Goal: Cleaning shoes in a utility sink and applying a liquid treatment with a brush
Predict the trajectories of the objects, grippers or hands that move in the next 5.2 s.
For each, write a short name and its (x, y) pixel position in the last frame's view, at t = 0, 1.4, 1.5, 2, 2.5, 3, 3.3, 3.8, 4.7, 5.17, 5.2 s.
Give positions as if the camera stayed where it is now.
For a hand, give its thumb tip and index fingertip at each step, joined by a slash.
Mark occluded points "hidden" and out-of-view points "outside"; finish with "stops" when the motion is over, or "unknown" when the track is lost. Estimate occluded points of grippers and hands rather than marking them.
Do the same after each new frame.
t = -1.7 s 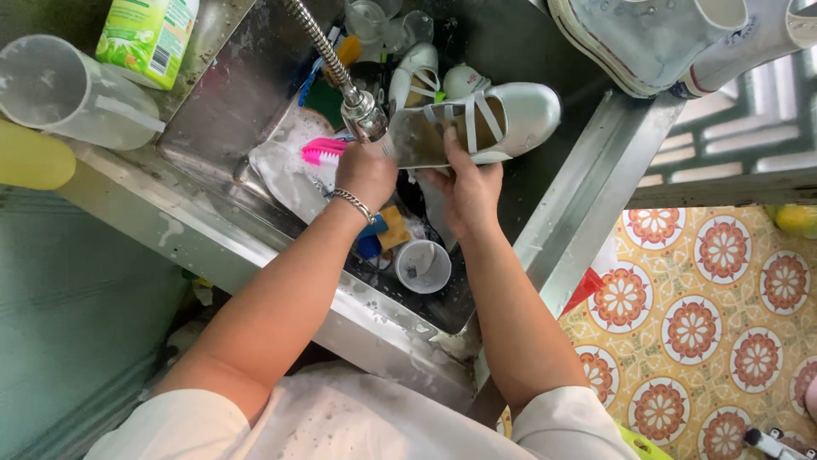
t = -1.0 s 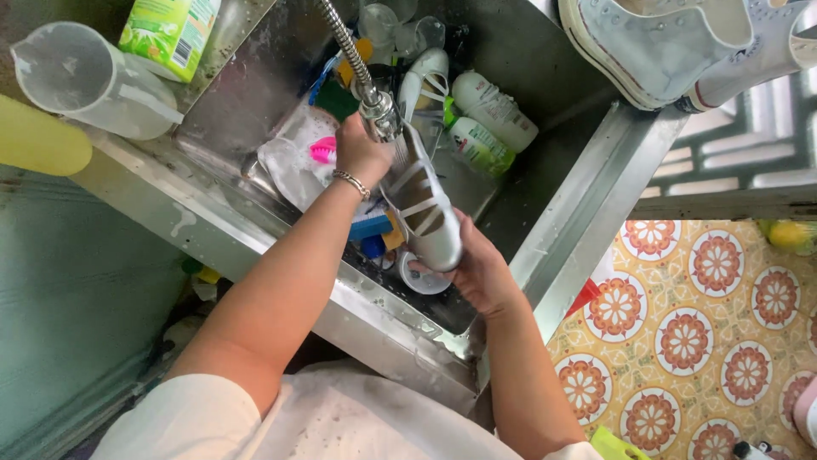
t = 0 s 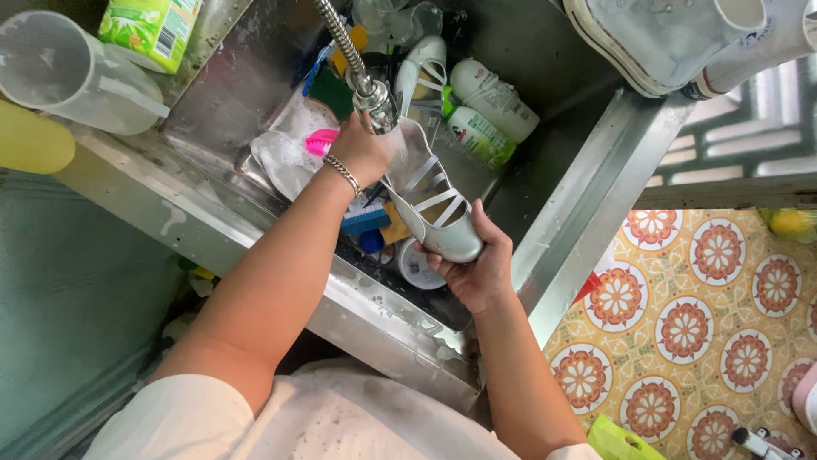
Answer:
white strappy flat shoe: (430, 198) (437, 163) (433, 162) (450, 165) (453, 182) (459, 184) (472, 151) (498, 121) (496, 157) stops
blue scrub brush: (365, 218) (365, 218) (365, 218) (365, 218) (365, 218) (365, 218) (365, 218) (365, 218) (331, 199) (379, 191) (387, 198)
left hand: (397, 130)/(377, 135) (380, 130)/(385, 126) (378, 125)/(383, 126) (375, 120)/(388, 128) (380, 136)/(395, 128) (397, 134)/(403, 130) (395, 115)/(396, 116) (362, 88)/(362, 87) (291, 82)/(298, 83) (317, 118)/(277, 118) (326, 127)/(282, 126)
right hand: (478, 198)/(441, 213) (440, 233)/(464, 166) (440, 240)/(452, 170) (484, 200)/(470, 194) (549, 182)/(490, 190) (414, 231)/(515, 137) (429, 163)/(513, 112) (419, 141)/(430, 110) (327, 215)/(337, 197) (367, 187)/(378, 173) (376, 191)/(389, 179)

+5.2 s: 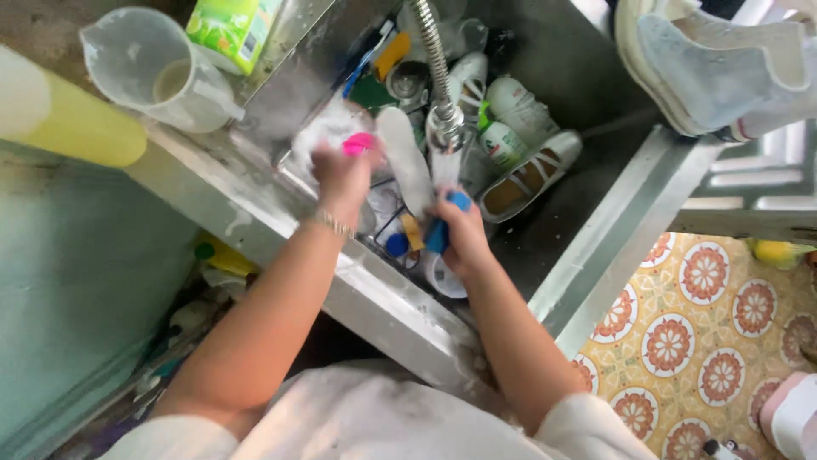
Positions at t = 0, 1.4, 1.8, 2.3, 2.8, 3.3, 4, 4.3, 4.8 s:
blue scrub brush: (446, 220) (464, 259) (503, 268) (476, 301) (439, 345) (452, 360) (463, 378) (438, 373) (426, 361)
pale gray insole: (405, 160) (392, 281) (382, 294) (370, 294) (419, 248) (416, 256) (429, 259) (441, 261) (441, 266)
left hand: (383, 144)/(335, 138) (382, 330)/(374, 274) (381, 351)/(361, 274) (370, 386)/(351, 294) (424, 335)/(400, 253) (422, 333)/(397, 255) (430, 345)/(417, 266) (424, 343)/(417, 263) (426, 350)/(421, 268)
right hand: (425, 208)/(437, 197) (471, 265)/(476, 228) (494, 272)/(515, 227) (434, 277)/(440, 268) (429, 344)/(428, 312) (439, 356)/(435, 333) (448, 348)/(449, 336) (428, 360)/(413, 352) (408, 361)/(408, 340)

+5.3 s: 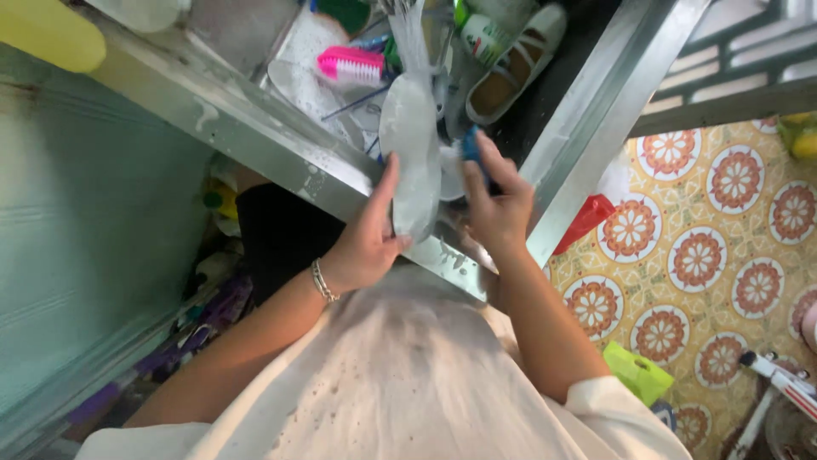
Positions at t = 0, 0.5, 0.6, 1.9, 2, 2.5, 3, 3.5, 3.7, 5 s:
blue scrub brush: (472, 153) (472, 173) (472, 178) (427, 189) (411, 201) (405, 205) (416, 201) (439, 196) (438, 199) (430, 202)
pale gray insole: (411, 156) (414, 184) (418, 195) (420, 170) (422, 172) (430, 174) (428, 178) (417, 193) (426, 182) (435, 177)
left hand: (409, 235)/(391, 154) (395, 184)/(320, 119) (377, 164)/(334, 106) (396, 232)/(384, 189) (400, 227)/(381, 182) (404, 232)/(388, 180) (407, 233)/(393, 181) (399, 236)/(391, 180) stops
right hand: (467, 164)/(478, 137) (438, 214)/(461, 142) (446, 221)/(461, 147) (430, 215)/(429, 185) (410, 233)/(410, 199) (413, 239)/(405, 207) (390, 252)/(375, 238) (444, 215)/(430, 201) (448, 211)/(430, 204) (436, 221)/(421, 214)

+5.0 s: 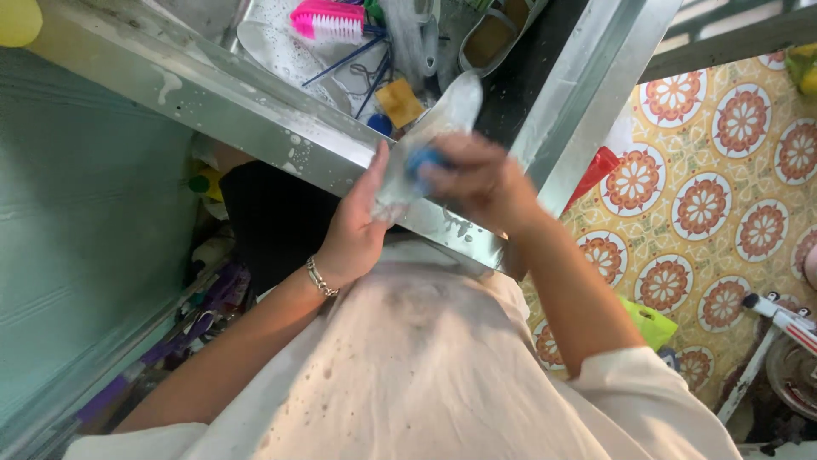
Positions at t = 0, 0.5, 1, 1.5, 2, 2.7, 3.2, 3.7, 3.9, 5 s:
blue scrub brush: (426, 166) (396, 174) (382, 180) (367, 195) (372, 196) (455, 160) (447, 158) (440, 131) (434, 127) (531, 54)
pale gray insole: (430, 138) (438, 140) (437, 138) (435, 140) (435, 140) (412, 175) (410, 178) (414, 176) (430, 149) (445, 29)
pale gray insole: (283, 60) (283, 60) (283, 60) (283, 60) (283, 60) (283, 60) (283, 60) (283, 60) (283, 60) (313, 90)
left hand: (393, 206)/(382, 145) (396, 197)/(405, 167) (391, 201)/(406, 171) (395, 196)/(402, 168) (400, 202)/(392, 155) (400, 207)/(400, 153) (399, 204)/(398, 153) (400, 206)/(397, 151) (400, 201)/(396, 148) (269, 25)/(260, 21)
right hand: (435, 188)/(418, 180) (423, 167)/(408, 158) (382, 181)/(374, 184) (382, 210)/(358, 203) (376, 222)/(362, 201) (447, 192)/(441, 169) (438, 205)/(421, 177) (440, 158)/(430, 133) (440, 159)/(426, 135) (530, 57)/(561, 23)

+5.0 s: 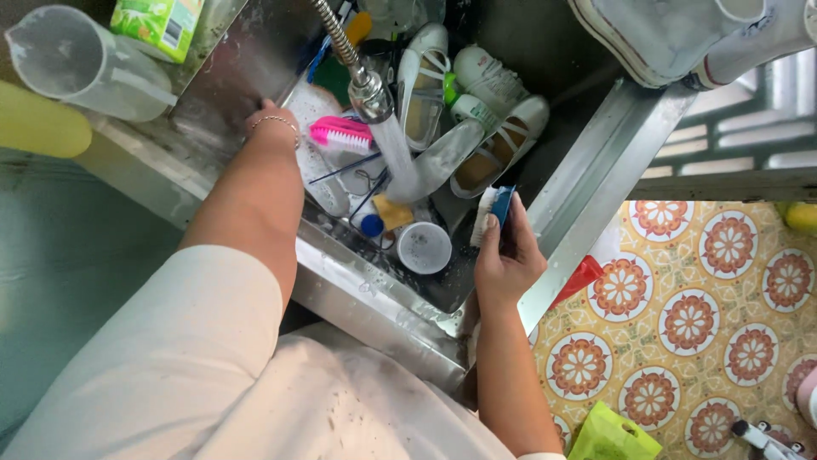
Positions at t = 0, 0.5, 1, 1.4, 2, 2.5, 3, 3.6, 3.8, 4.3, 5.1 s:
blue scrub brush: (493, 215) (493, 208) (487, 208) (417, 246) (315, 317) (334, 326) (323, 333) (343, 291) (314, 322) (314, 319) (328, 289)
pale gray insole: (319, 179) (325, 184) (313, 172) (336, 233) (348, 243) (353, 249) (361, 254) (356, 292) (361, 279) (360, 277) (343, 306)
left hand: (288, 129)/(283, 123) (296, 105)/(288, 123) (314, 142)/(305, 139) (331, 280)/(338, 233) (348, 326)/(342, 261) (356, 324)/(343, 258) (348, 331)/(346, 265) (329, 337)/(335, 299) (330, 335)/(328, 296) (332, 332)/(326, 288) (336, 320)/(339, 278)
right hand: (492, 216)/(518, 197) (490, 210)/(515, 191) (485, 209)/(516, 190) (420, 253)/(426, 223) (319, 338)/(302, 320) (339, 342)/(319, 334) (334, 349)/(309, 349) (354, 314)/(346, 315) (325, 344)/(302, 326) (320, 334)/(298, 327) (337, 304)/(317, 297)

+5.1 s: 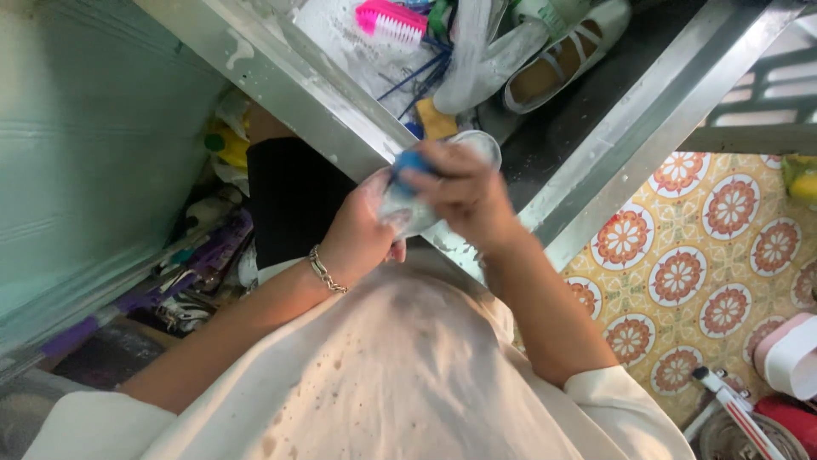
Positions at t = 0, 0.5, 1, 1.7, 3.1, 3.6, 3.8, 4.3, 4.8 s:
blue scrub brush: (412, 170) (447, 149) (446, 149) (425, 174) (521, 59) (546, 135) (561, 129) (543, 124) (420, 182)
pale gray insole: (419, 194) (421, 188) (421, 188) (443, 171) (489, 24) (484, 107) (472, 105) (440, 112) (445, 140)
left hand: (406, 210)/(407, 170) (405, 206)/(413, 173) (410, 203)/(423, 182) (410, 208)/(421, 185) (479, 35)/outside (456, 66)/(444, 28) (435, 84)/(432, 27) (394, 143)/(394, 108) (413, 179)/(409, 126)
right hand: (418, 189)/(402, 176) (451, 169)/(440, 161) (445, 168)/(438, 146) (432, 196)/(419, 194) (479, 77)/(503, 67) (512, 170)/(528, 141) (526, 160)/(544, 132) (538, 138)/(572, 102) (414, 204)/(415, 168)

